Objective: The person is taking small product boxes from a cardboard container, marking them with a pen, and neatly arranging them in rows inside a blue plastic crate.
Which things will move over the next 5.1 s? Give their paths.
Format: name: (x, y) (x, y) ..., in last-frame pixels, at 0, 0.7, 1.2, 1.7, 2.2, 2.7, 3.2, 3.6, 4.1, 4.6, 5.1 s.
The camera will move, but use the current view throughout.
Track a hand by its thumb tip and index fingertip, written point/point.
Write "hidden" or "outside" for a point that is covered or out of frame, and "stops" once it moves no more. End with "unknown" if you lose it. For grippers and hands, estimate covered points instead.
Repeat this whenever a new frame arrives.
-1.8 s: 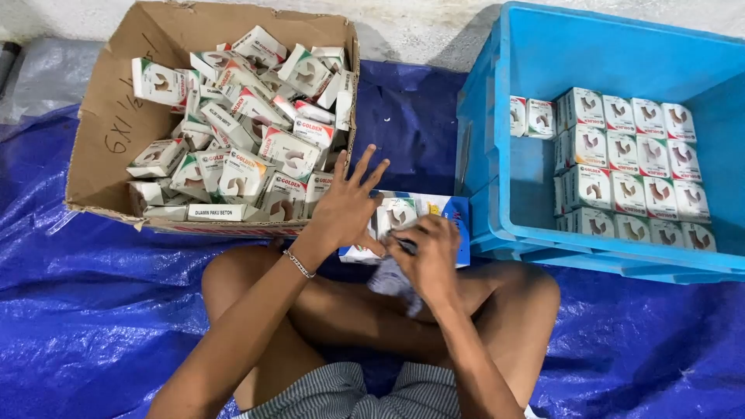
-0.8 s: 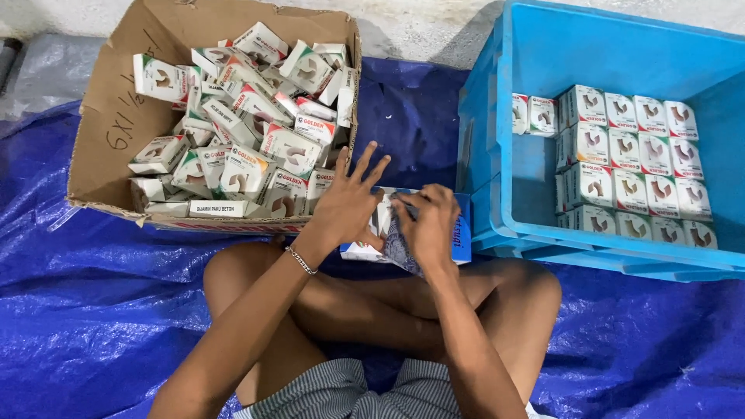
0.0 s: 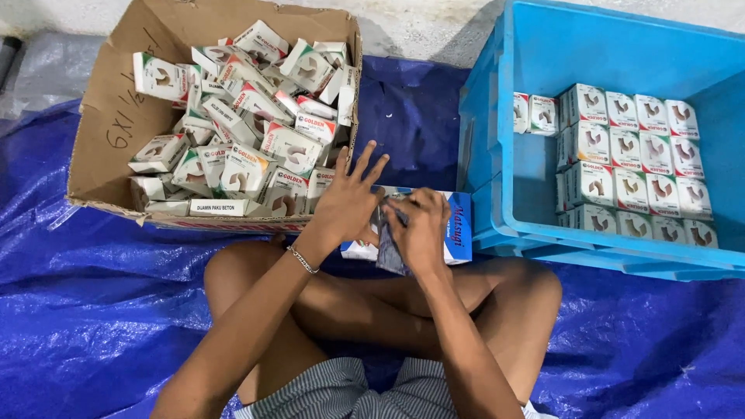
small white product box with red and green corners: (382, 214) (393, 213) (397, 214) (398, 216) (392, 213) (394, 219) (391, 217) (396, 220) (392, 214) stops
blue patterned cloth: (391, 246) (410, 247) (413, 258) (411, 267) (421, 253) (429, 243) (414, 246) (409, 278) (408, 247) (417, 254) (406, 245)
left hand: (379, 245)/(379, 194) (387, 252)/(381, 194) (387, 251)/(381, 194) (389, 253)/(379, 195) (387, 233)/(367, 209) (397, 251)/(385, 196) (380, 229)/(375, 204) (399, 245)/(369, 205) (370, 217)/(368, 207) (401, 243)/(365, 217) (386, 248)/(383, 186)
right hand: (387, 209)/(390, 203) (412, 197)/(420, 196) (418, 210)/(425, 212) (418, 222)/(423, 229) (419, 201)/(426, 200) (436, 193)/(438, 190) (419, 198)/(428, 199) (417, 233)/(427, 237) (415, 202)/(424, 209) (427, 205)/(434, 209) (407, 199)/(418, 205)

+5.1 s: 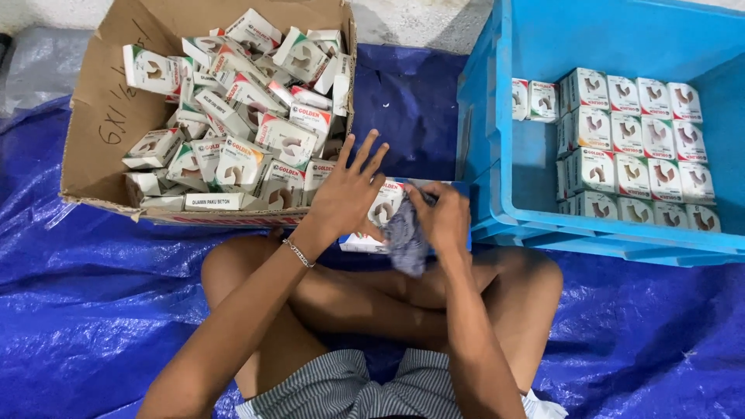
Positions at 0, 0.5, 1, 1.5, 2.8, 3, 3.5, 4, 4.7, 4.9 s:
small white product box with red and green corners: (387, 205) (386, 203) (385, 205) (384, 204) (526, 139) (553, 126) (549, 123) (530, 125) (518, 120) (518, 118)
blue patterned cloth: (405, 236) (395, 246) (395, 271) (413, 230) (403, 222) stops
left hand: (384, 239)/(379, 177) (369, 224)/(380, 181) (372, 233)/(377, 181) (377, 242)/(374, 178) (512, 171)/(524, 90) (538, 153)/(549, 79) (528, 140)/(531, 104) (534, 118)/(519, 119) (527, 125)/(519, 117) (528, 132)/(518, 120)
right hand: (404, 189)/(415, 195) (399, 200)/(411, 206) (396, 220)/(405, 228) (420, 178)/(428, 177) (548, 171)/(550, 91) (575, 155)/(575, 82) (561, 135)/(558, 90) (540, 142)/(531, 111) (531, 136)/(520, 118) (525, 145)/(521, 137)

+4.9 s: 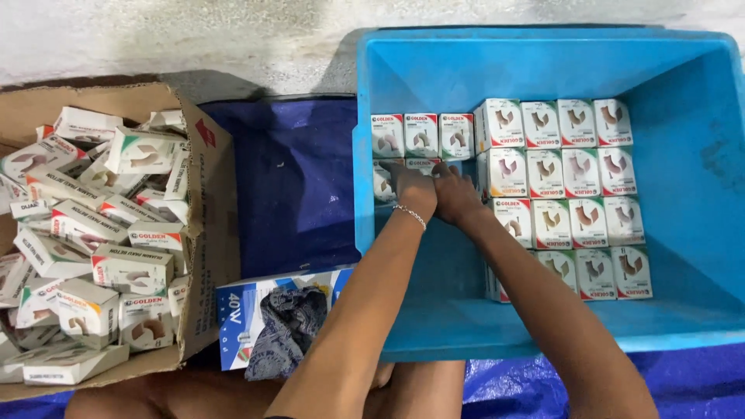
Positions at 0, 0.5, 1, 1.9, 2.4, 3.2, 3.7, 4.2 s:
small white product box with yellow corner: (86, 314) (86, 314) (86, 314) (95, 301) (99, 294) (190, 337) (247, 330) (252, 322)
blue patterned cloth: (286, 331) (286, 331) (286, 331) (286, 331) (286, 331) (286, 331) (286, 331) (294, 348)
left hand: (421, 207)/(415, 183) (434, 236)/(428, 228) (400, 297)/(374, 304) (103, 318)/(87, 299) (79, 314)/(80, 319) (176, 402)/(150, 309) (225, 366)/(231, 301) (237, 373)/(232, 304)
right hand: (433, 201)/(429, 191) (428, 252)/(427, 239) (394, 332)/(387, 320) (101, 348)/(101, 331) (77, 334)/(93, 313) (173, 325)/(178, 313) (230, 322)/(238, 306) (258, 375)/(262, 336)

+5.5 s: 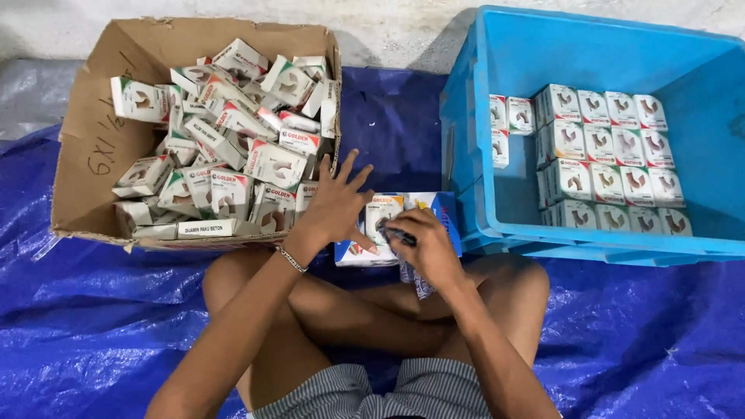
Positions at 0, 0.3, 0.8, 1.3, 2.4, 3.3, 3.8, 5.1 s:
blue patterned cloth: (411, 263) (405, 239) (404, 262) (381, 236) (412, 220) (395, 217) (405, 250) (395, 254)
right hand: (389, 236)/(382, 226) (392, 203)/(387, 194) (395, 231)/(395, 222) (371, 231)/(372, 224) (398, 204)/(400, 201) (379, 209)/(383, 203) (398, 222)/(400, 219) (381, 242)/(382, 234)

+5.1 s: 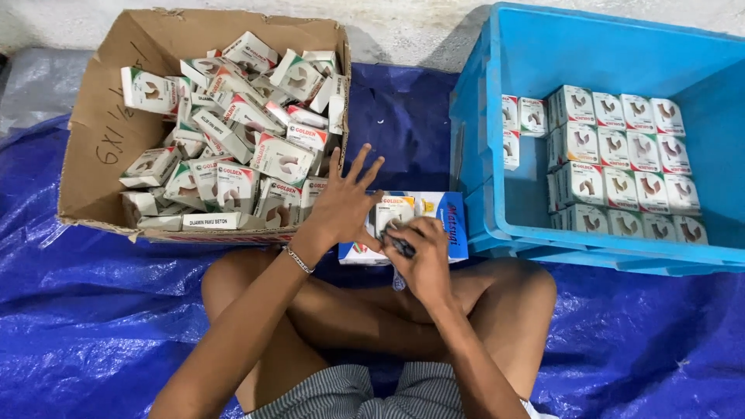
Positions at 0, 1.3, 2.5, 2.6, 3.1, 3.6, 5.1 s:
blue patterned cloth: (399, 253) (395, 227) (411, 245) (413, 236) (408, 241) (400, 216) (401, 216)
right hand: (385, 240)/(386, 233) (380, 214)/(379, 208) (404, 221)/(407, 215) (403, 208)/(404, 202) (391, 240)/(397, 231) (381, 219)/(384, 211) (382, 215)/(388, 209)

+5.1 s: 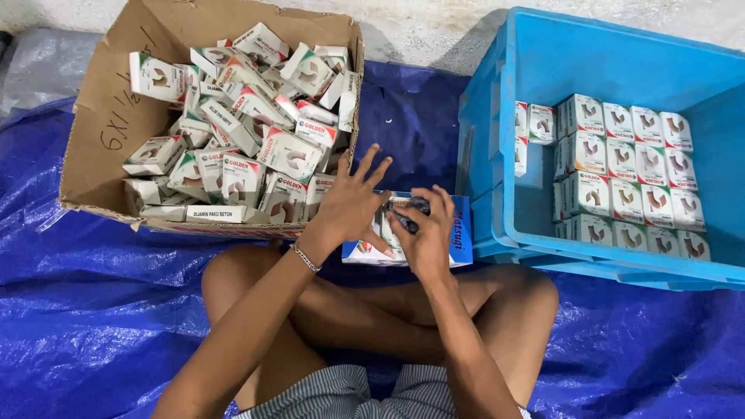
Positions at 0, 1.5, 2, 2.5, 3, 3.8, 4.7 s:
blue patterned cloth: (409, 218) (422, 240) (406, 227) (424, 240) (407, 230) stops
right hand: (390, 215)/(396, 210) (408, 228)/(414, 224) (386, 227)/(395, 221) (407, 232)/(413, 227) (388, 232)/(395, 225) (389, 223)/(396, 220) (387, 224)/(394, 220)

